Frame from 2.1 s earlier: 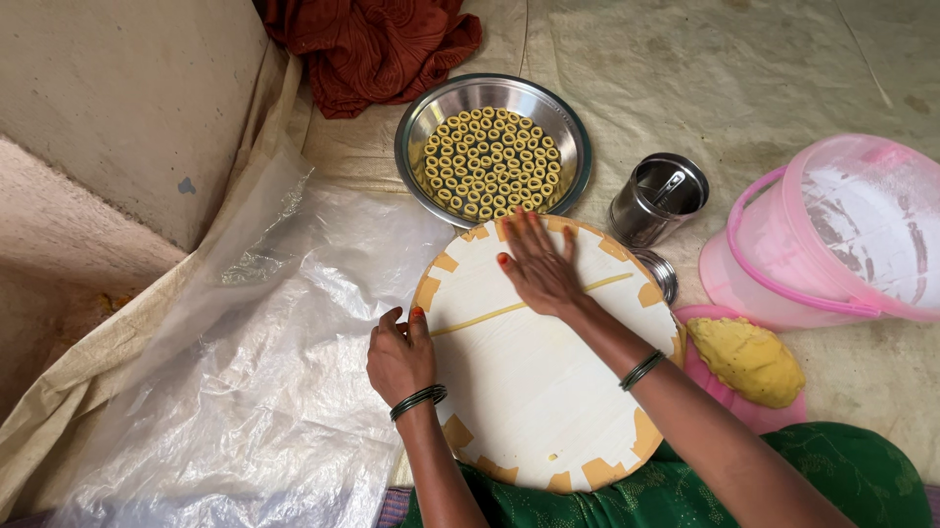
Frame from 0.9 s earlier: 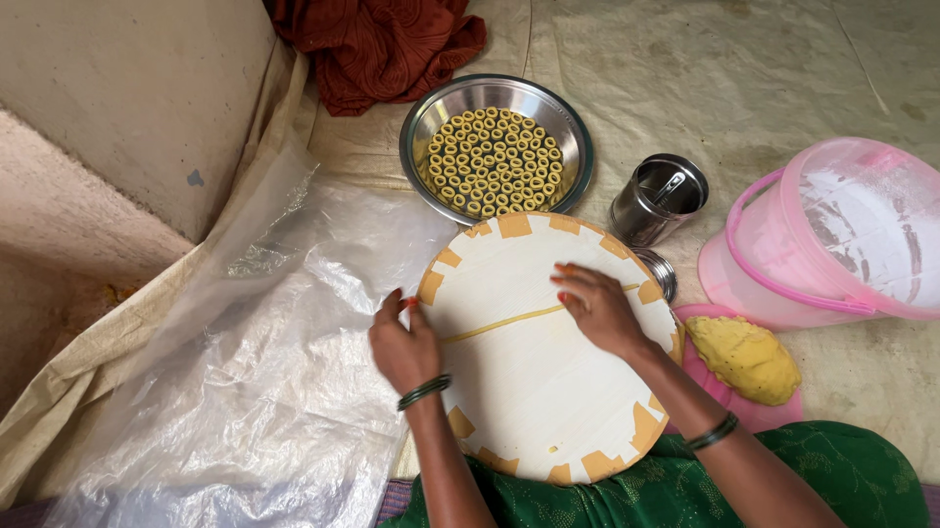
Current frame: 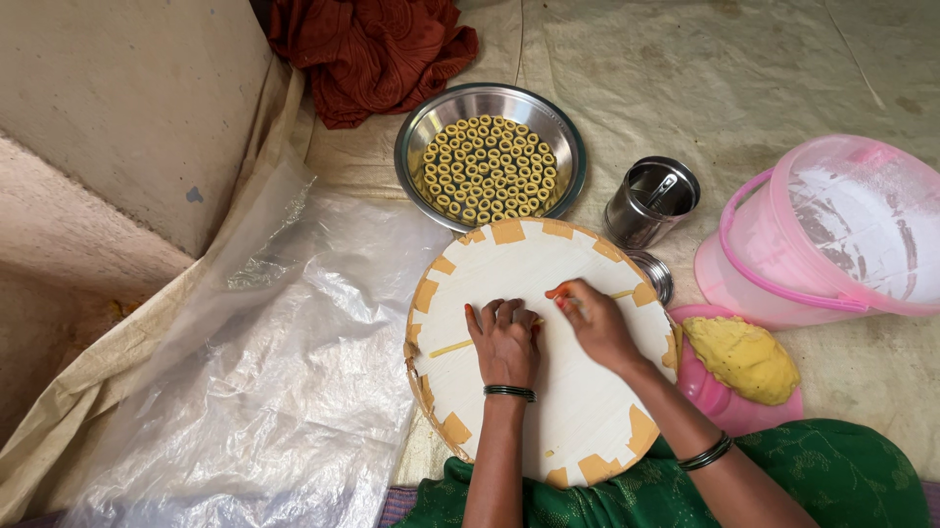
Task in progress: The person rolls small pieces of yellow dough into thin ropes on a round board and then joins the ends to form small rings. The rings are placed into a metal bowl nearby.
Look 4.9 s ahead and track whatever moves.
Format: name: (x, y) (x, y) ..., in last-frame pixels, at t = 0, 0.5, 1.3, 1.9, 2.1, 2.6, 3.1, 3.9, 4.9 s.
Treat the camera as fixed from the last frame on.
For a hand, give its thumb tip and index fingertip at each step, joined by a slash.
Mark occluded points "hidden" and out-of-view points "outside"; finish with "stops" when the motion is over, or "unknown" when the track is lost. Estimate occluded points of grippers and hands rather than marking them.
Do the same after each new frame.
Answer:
yellow dough rope: (477, 340) (501, 332) (495, 333) (556, 322) (549, 327) (549, 322) (548, 331) (561, 354) (570, 356)
yellow dough rope: (595, 298) (486, 236) (508, 244) stops
left hand: (531, 327)/(532, 314) (462, 306)/(449, 286) (414, 308)/(402, 292) stops
right hand: (559, 300)/(556, 293) (531, 201)/(523, 196) (540, 329)/(533, 316) (605, 314)/(600, 299) (554, 301)/(561, 260) (547, 303)/(549, 258) (545, 311)/(552, 265) (555, 366)/(556, 315) (530, 377)/(531, 325)

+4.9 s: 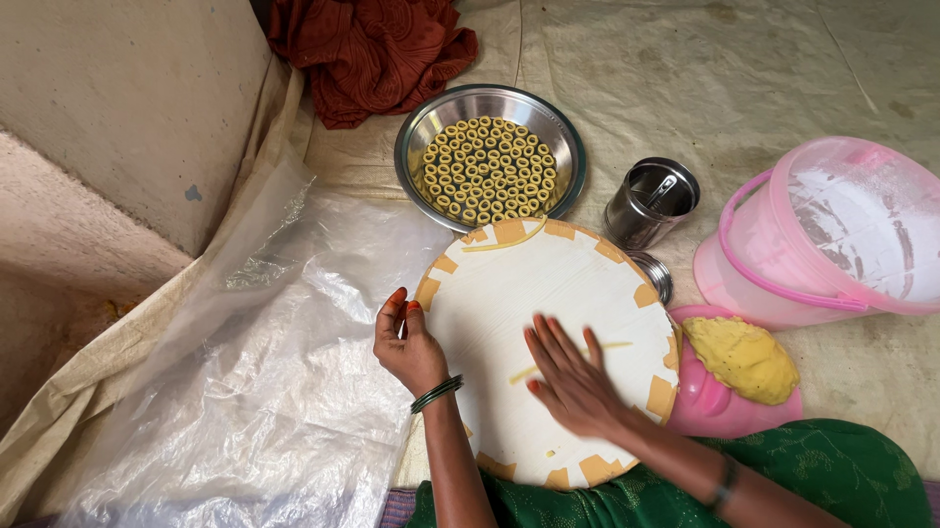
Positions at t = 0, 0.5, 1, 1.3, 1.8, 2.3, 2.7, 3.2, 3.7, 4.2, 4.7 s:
yellow dough rope: (570, 356) (551, 316) (562, 342) (545, 306) (570, 363) (538, 315) (564, 364) (534, 313) (553, 357) (534, 314) (553, 353)
right hand: (530, 378)/(530, 325) (491, 294)/(494, 248) (498, 372)/(492, 320) (459, 277)/(464, 233) (506, 422)/(499, 362) (445, 309)/(446, 261) (491, 429)/(481, 368) (440, 298)/(443, 250) (473, 410)/(467, 350) (451, 302)/(448, 256) (474, 400)/(467, 344)

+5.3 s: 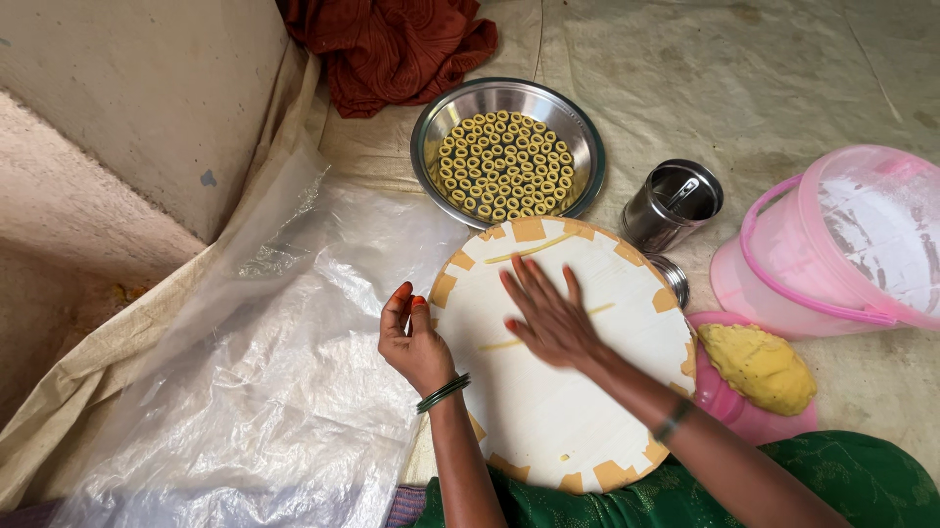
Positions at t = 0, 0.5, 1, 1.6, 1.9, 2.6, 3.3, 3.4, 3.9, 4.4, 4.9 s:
yellow dough rope: (546, 331) (553, 348) (549, 342) (547, 320) (550, 317) (558, 312) (583, 355) (580, 343) (572, 310) (592, 337) (573, 321)
right hand: (507, 319)/(506, 270) (522, 347)/(517, 293) (528, 330)/(530, 277) (516, 286)/(514, 241) (531, 280)/(536, 232) (549, 268)/(548, 225) (604, 354)/(605, 301) (595, 327)/(596, 279) (572, 266)/(575, 222) (527, 370)/(524, 316) (496, 334)/(491, 284)

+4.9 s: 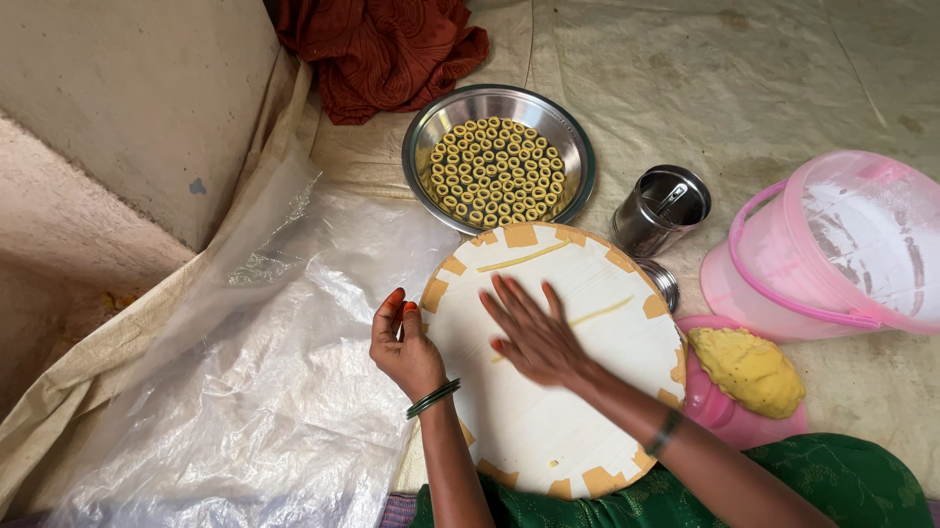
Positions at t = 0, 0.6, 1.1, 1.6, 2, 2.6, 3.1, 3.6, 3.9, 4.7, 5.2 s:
yellow dough rope: (566, 326) (551, 316) (571, 363) (539, 315) (560, 367) (556, 335) (563, 352) (559, 346) (570, 359) (579, 355) (568, 338)
right hand: (489, 340)/(484, 289) (453, 310)/(453, 262) (488, 424)/(486, 361) (433, 302)/(436, 251) (471, 430)/(465, 368) (488, 323)/(489, 274) (504, 361)/(497, 308) (536, 334)/(536, 285) (555, 373)/(552, 319) (596, 365)/(600, 314) (545, 277)/(548, 245)

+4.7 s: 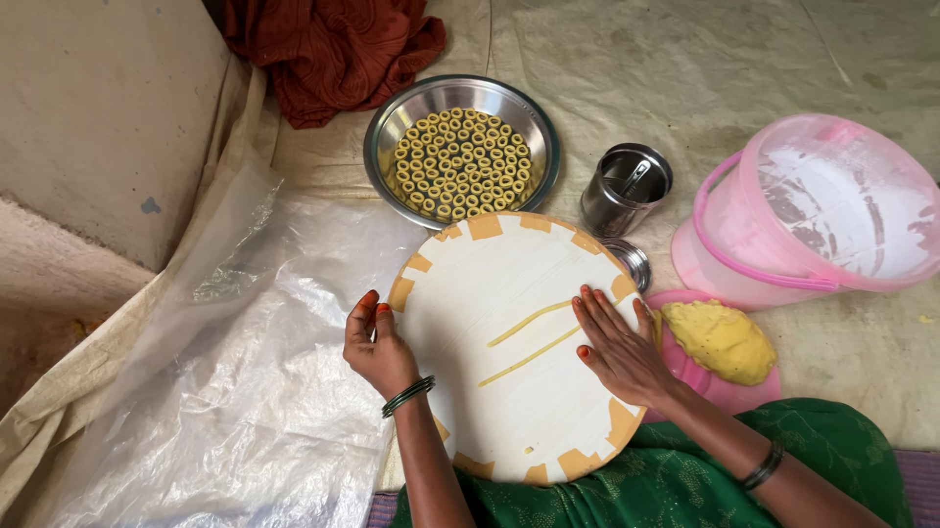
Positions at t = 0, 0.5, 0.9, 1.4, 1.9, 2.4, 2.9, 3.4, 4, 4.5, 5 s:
yellow dough rope: (561, 339) (548, 323) (533, 322) (531, 327) (567, 322) (572, 308) (547, 325) (541, 339) (551, 345) (566, 356) (564, 360)
small yellow dough ring: hidden hidden hidden hidden hidden hidden hidden hidden (542, 330) (526, 314) (514, 321)
left hand: (382, 307)/(375, 293) (390, 312)/(383, 297) (433, 324)/(431, 312) (465, 342)/(465, 328) (546, 349)/(552, 339) (545, 343)/(545, 336) (516, 332)/(527, 327) (532, 337)/(537, 323) (542, 345)/(545, 325) (528, 325)/(534, 314) (514, 329)/(519, 326)
right hand: (578, 347)/(578, 296) (520, 264)/(522, 232) (543, 326)/(535, 313) (513, 343)/(510, 332) (577, 314)/(567, 311) (584, 301)/(572, 301) (556, 334)/(541, 325) (546, 352)/(537, 349) (555, 350)/(543, 355) (561, 336)/(550, 338) (558, 338)/(545, 344)

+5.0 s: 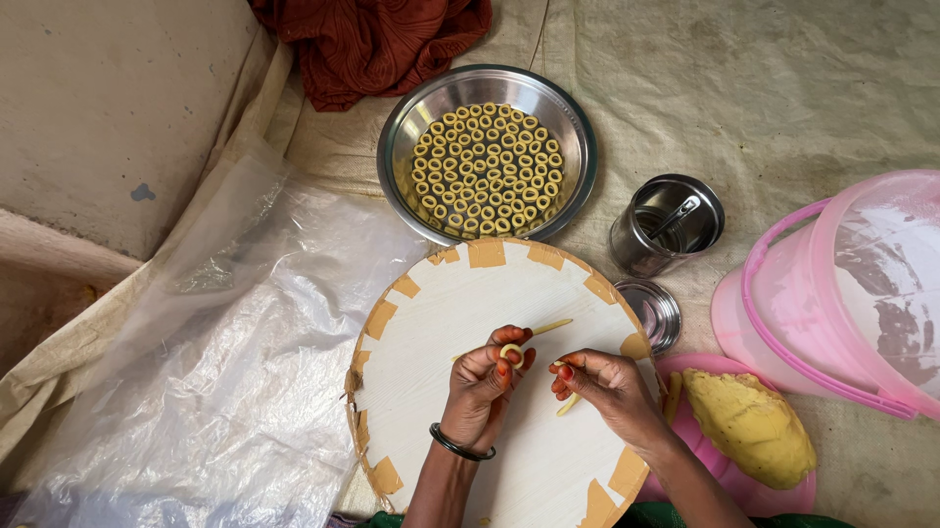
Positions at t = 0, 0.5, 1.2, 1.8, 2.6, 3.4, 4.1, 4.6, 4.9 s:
yellow dough rope: (568, 397) (568, 400) (567, 400) (567, 399) (559, 385) (546, 375) (556, 365) stops
small yellow dough ring: (511, 355) (494, 353) (489, 345) (443, 316) (417, 327) stops
left hand: (511, 362)/(518, 359) (497, 365)/(499, 361) (479, 359)/(493, 353) (449, 324)/(449, 320) (490, 339)/(492, 325) (534, 376)/(535, 365) (544, 378)/(549, 376) (538, 368)/(553, 358) (546, 377)/(557, 364)
right hand: (565, 373)/(552, 374) (561, 375)/(548, 376) (562, 376)/(549, 376) (564, 378)/(551, 375) (562, 374)/(547, 354) (547, 388)/(551, 372) (568, 372)/(557, 355) (547, 390)/(540, 385) (550, 390)/(544, 391)

